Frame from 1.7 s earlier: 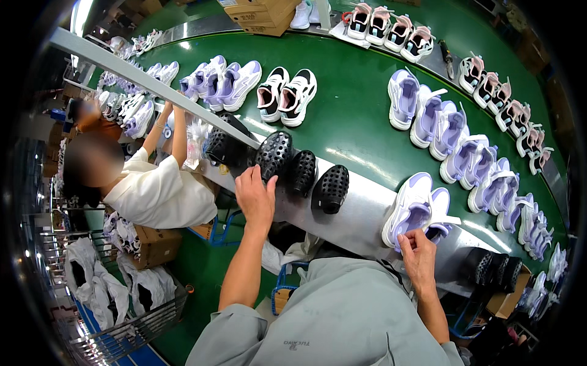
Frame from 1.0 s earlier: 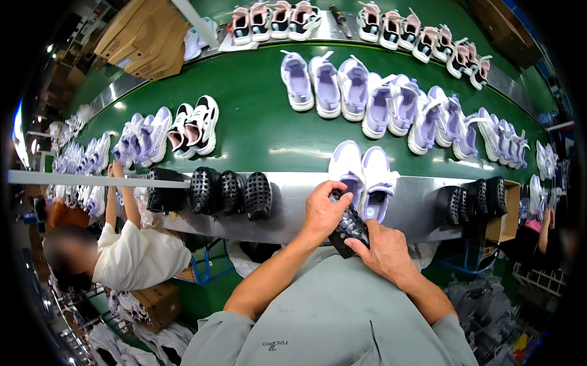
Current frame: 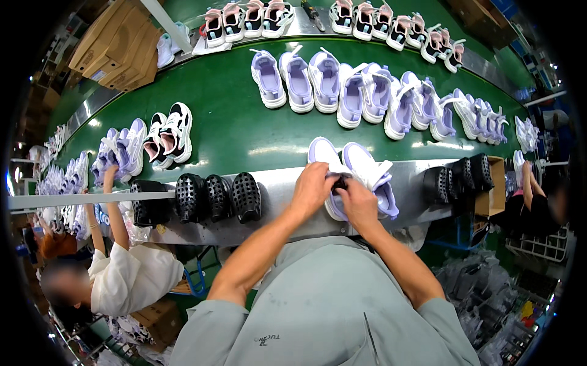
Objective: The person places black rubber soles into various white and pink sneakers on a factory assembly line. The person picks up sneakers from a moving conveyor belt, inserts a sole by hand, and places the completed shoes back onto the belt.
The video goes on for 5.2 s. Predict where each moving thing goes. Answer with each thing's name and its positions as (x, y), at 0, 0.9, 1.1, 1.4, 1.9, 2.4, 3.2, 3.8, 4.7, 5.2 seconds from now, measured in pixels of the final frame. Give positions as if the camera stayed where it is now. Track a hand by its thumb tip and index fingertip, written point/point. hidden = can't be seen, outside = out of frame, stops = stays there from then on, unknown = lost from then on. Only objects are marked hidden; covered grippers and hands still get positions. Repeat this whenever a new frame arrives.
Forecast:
white and lavender sneaker: (327, 176) (334, 175) (332, 179) (329, 186) (325, 205) (327, 216) (325, 193) stops
white and lavender sneaker: (371, 178) (371, 178) (371, 178) (371, 178) (371, 178) (371, 178) (375, 188) (376, 189) (382, 187) (376, 187)
left hand: (338, 183)/(329, 167) (327, 196)/(329, 187) (331, 211)/(334, 205) (320, 211)/(313, 192) (310, 223)/(314, 194) (309, 218)/(320, 193) (367, 206)/(358, 197) (365, 215)/(363, 202) (383, 221)/(389, 212) (373, 215)/(362, 217)
right hand: (344, 190)/(351, 183) (346, 176)/(339, 177) (350, 180)/(347, 184) (341, 176)/(342, 177) (349, 197)/(352, 196) (334, 208)/(342, 201) (382, 208)/(388, 190) (375, 214)/(374, 196) (379, 213)/(386, 209) (369, 214)/(374, 212)

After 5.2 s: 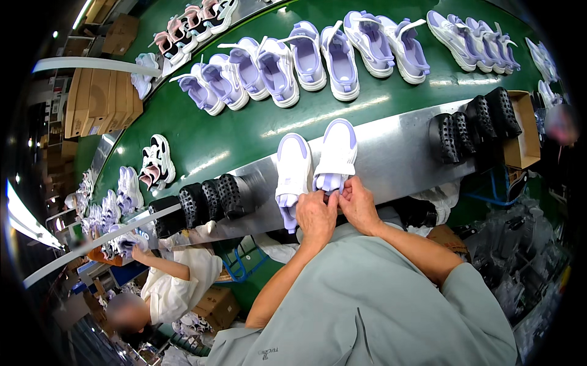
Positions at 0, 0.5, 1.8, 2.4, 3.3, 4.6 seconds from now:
white and lavender sneaker: (293, 178) (293, 178) (293, 178) (293, 178) (240, 142) (171, 149)
white and lavender sneaker: (336, 162) (333, 161) (340, 162) (345, 158) (274, 115) (185, 129)
white and lavender sneaker: (279, 73) (279, 73) (279, 73) (279, 73) (279, 73) (280, 53)
white and lavender sneaker: (371, 44) (371, 44) (371, 44) (371, 44) (367, 43) (398, 17)
white and lavender sneaker: (405, 49) (405, 49) (405, 49) (405, 49) (397, 47) (427, 42)
left hand: (337, 195)/(326, 200) (332, 188)/(325, 196) (337, 182)/(335, 192) (339, 198)/(333, 192) (285, 170)/(270, 163) (239, 105)/(229, 107)
right hand: (337, 194)/(345, 189) (337, 193)/(344, 187) (350, 165)/(354, 170) (362, 182)/(370, 175) (388, 66)/(392, 56) (287, 77)/(284, 70)

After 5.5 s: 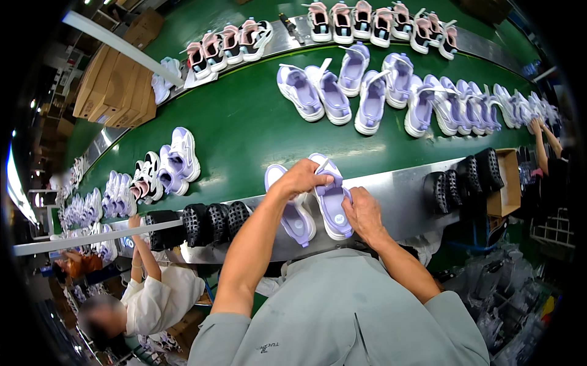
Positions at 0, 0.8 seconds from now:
white and lavender sneaker: (331, 197) (352, 189)
left hand: (332, 179)/(324, 183) (349, 183)/(345, 181)
right hand: (344, 200)/(349, 199) (475, 185)/(484, 191)

